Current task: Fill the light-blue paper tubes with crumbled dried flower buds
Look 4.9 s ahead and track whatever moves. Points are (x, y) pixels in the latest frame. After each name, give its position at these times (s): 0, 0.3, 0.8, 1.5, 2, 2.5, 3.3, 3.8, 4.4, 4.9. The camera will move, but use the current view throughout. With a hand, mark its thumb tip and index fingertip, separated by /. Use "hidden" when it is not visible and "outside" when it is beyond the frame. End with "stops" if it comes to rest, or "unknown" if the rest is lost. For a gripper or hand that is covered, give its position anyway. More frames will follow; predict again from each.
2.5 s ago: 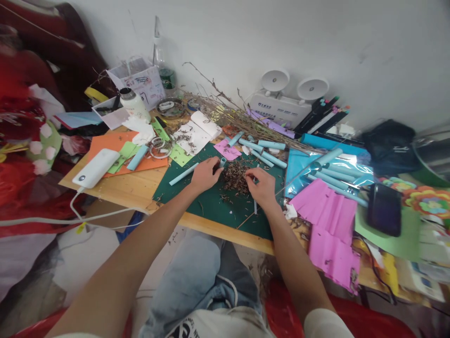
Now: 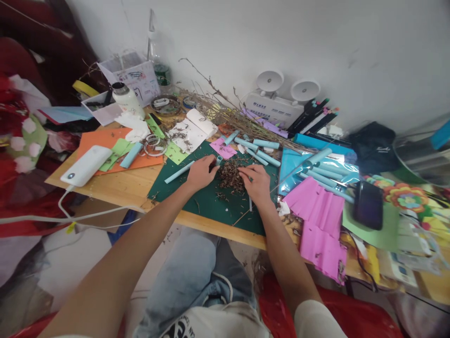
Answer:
right hand: (241, 172)/(238, 171) (221, 188)/(224, 179) (203, 208)/(202, 208) (234, 170)/(232, 172) (240, 165)/(238, 166) (236, 167)/(234, 166) (241, 166)/(239, 166) (242, 167)/(237, 163) stops

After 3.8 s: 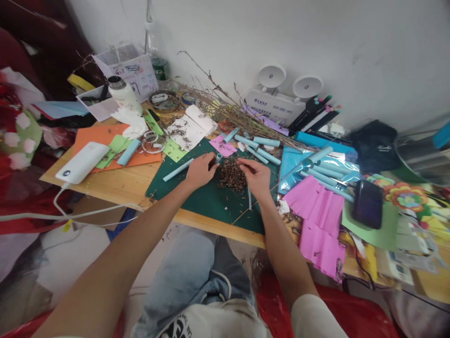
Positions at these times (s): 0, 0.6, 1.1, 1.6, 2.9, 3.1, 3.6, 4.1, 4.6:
right hand: (242, 165)/(237, 161) (247, 163)/(243, 160) (245, 165)/(240, 160) (240, 166)/(236, 167) (236, 169)/(236, 164) (240, 166)/(236, 167) (242, 154)/(240, 154) (228, 144)/(227, 144) (224, 149)/(223, 148)

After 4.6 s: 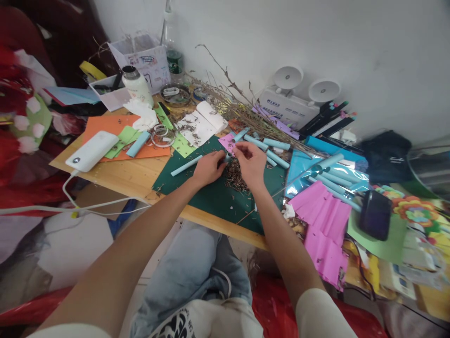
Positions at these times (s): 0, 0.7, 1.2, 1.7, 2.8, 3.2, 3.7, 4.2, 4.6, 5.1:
thin pale-blue tamping stick: (255, 206) (258, 190) (259, 184) (288, 145) (236, 138) (236, 138) (234, 135) (231, 136) (235, 130) (272, 184)
right hand: (235, 148)/(234, 146) (236, 157)/(231, 155) (257, 186)/(260, 191) (263, 151)/(261, 152) (236, 146)/(233, 151) (234, 147)/(232, 152) (235, 146)/(232, 151) (235, 146)/(233, 151) (233, 145)/(233, 152) (271, 175)/(271, 187)

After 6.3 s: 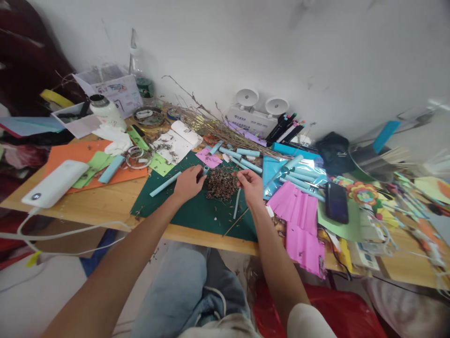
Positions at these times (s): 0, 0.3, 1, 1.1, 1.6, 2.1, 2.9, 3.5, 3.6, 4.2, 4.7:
right hand: (237, 173)/(237, 174) (227, 173)/(227, 170) (230, 175)/(227, 174) (228, 176)/(227, 176) (214, 167)/(209, 165) (210, 168)/(203, 163) (224, 181)/(222, 179) (232, 176)/(230, 172) (232, 175)/(230, 173) (234, 171)/(233, 170) (230, 171)/(229, 170)

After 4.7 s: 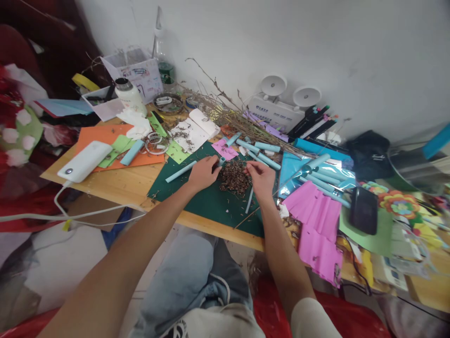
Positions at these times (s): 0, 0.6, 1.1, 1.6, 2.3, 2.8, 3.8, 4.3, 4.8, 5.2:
right hand: (248, 164)/(245, 163) (225, 158)/(222, 157) (232, 162)/(224, 158) (239, 178)/(238, 178) (248, 174)/(244, 175) (249, 169)/(245, 169) (253, 168)/(249, 169) (248, 169)/(246, 168) (247, 170)/(245, 168) (249, 170)/(246, 165)

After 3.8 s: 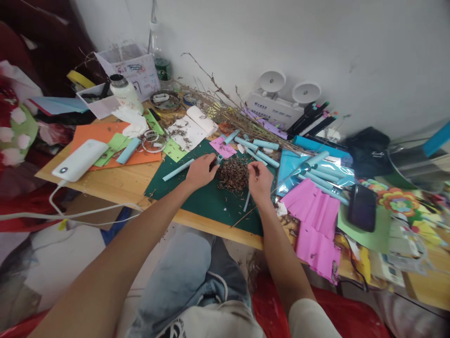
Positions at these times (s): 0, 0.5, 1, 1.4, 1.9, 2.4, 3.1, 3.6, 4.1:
right hand: (250, 166)/(247, 167) (246, 168)/(244, 167) (245, 168)/(243, 166) (246, 168)/(243, 163) (247, 168)/(242, 162) (242, 169)/(240, 169) (245, 168)/(242, 166) (228, 155)/(222, 155) (229, 159)/(223, 149)

